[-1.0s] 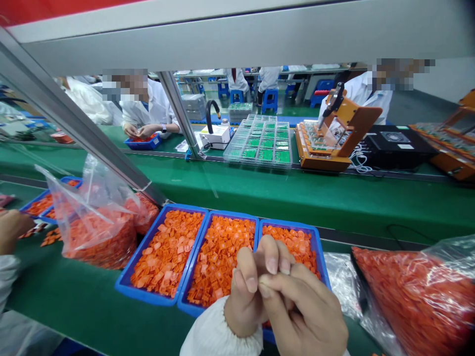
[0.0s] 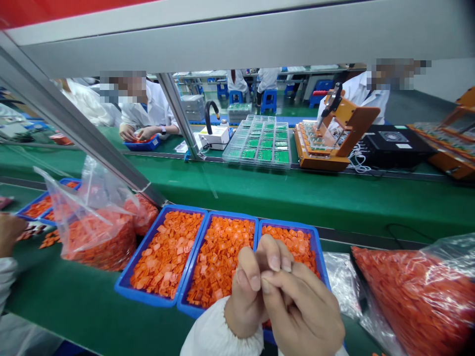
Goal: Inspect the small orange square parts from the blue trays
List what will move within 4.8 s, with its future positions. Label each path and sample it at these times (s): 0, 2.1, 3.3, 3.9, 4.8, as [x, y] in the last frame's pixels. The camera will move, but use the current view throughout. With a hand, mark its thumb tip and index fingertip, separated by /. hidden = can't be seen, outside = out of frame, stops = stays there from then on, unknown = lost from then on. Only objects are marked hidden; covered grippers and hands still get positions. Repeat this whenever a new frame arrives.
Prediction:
small orange square part: hidden hidden hidden [289, 268] [301, 254]
left hand: [235, 270]/[258, 285] [223, 255]/[239, 259] [245, 283]/[239, 276] [268, 263]/[252, 271] [293, 269]/[302, 260]

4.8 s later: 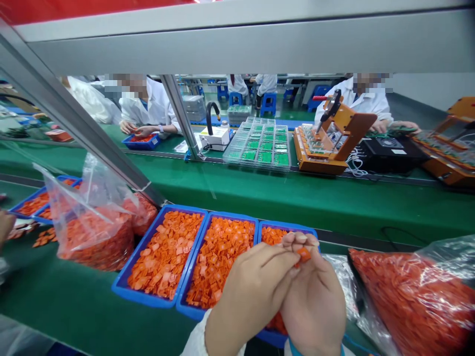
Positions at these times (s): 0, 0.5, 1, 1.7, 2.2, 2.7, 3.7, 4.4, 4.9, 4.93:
small orange square part: [303, 254] [288, 283] [283, 290] [280, 292] [236, 252] hidden hidden hidden hidden hidden
small orange square part: hidden hidden hidden hidden [300, 273] [294, 257] [269, 270] [272, 285] stops
left hand: [295, 269]/[304, 261] [297, 295]/[297, 276] [298, 309]/[288, 284] [306, 318]/[285, 290] [246, 258]/[242, 250] [239, 240]/[239, 233] [269, 272]/[277, 262] [281, 302]/[288, 273] [276, 301]/[290, 274] [276, 299]/[290, 273]
right hand: [311, 245]/[310, 239] [320, 265]/[312, 276] [295, 277]/[284, 284] [291, 278]/[280, 283] [319, 255]/[291, 271] [298, 239]/[297, 232] [283, 260]/[275, 265] [283, 280]/[267, 279] stops

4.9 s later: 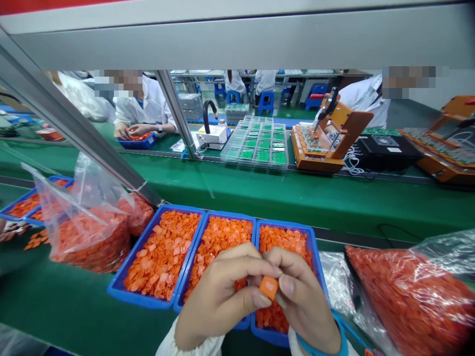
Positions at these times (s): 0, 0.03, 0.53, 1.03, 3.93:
left hand: [273, 301]/[287, 274] [273, 300]/[287, 273] [272, 296]/[288, 271] [278, 311]/[288, 273] [165, 233]/[161, 242]
right hand: [281, 278]/[267, 282] [280, 279]/[267, 281] [284, 283]/[269, 272] [285, 284]/[271, 281] [288, 338]/outside

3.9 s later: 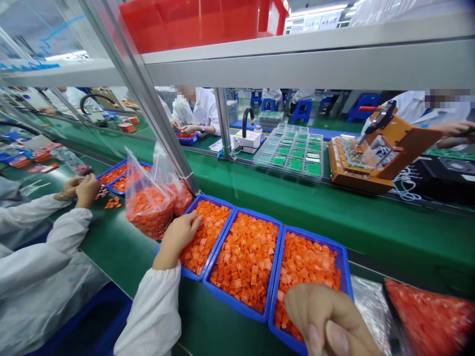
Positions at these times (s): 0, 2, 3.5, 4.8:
handful of orange square parts: hidden [276, 295] [303, 277] [317, 293]
left hand: [202, 217]/[198, 224] [295, 272]/[301, 277] [300, 279]/[304, 284] [329, 323]/[302, 280]
right hand: [328, 313]/[306, 337] [284, 255]/[289, 263] [303, 251]/[305, 262] [327, 251]/[322, 292]

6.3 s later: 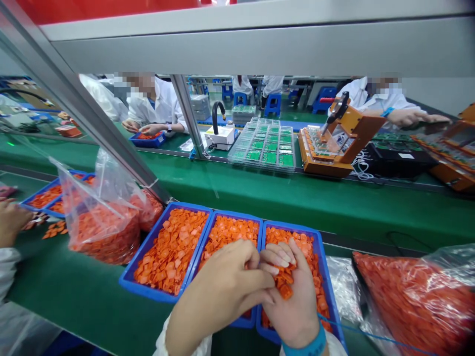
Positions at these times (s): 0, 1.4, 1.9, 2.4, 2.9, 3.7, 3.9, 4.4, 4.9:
handful of orange square parts: [284, 281] [286, 307] [287, 304] [288, 302] [288, 299] [290, 290] stops
small orange square part: hidden hidden [276, 289] [274, 281] [269, 277] [267, 285] [267, 286] [266, 286] [268, 289]
left hand: [270, 293]/[268, 290] [267, 284]/[265, 296] [282, 299]/[290, 286] [273, 286]/[288, 282] [275, 283]/[282, 275] [288, 303]/[267, 281] [288, 311]/[266, 286] [289, 317]/[263, 284] [291, 323]/[263, 287]
right hand: [287, 239]/[291, 265] [288, 242]/[295, 274] [290, 241]/[297, 272] stops

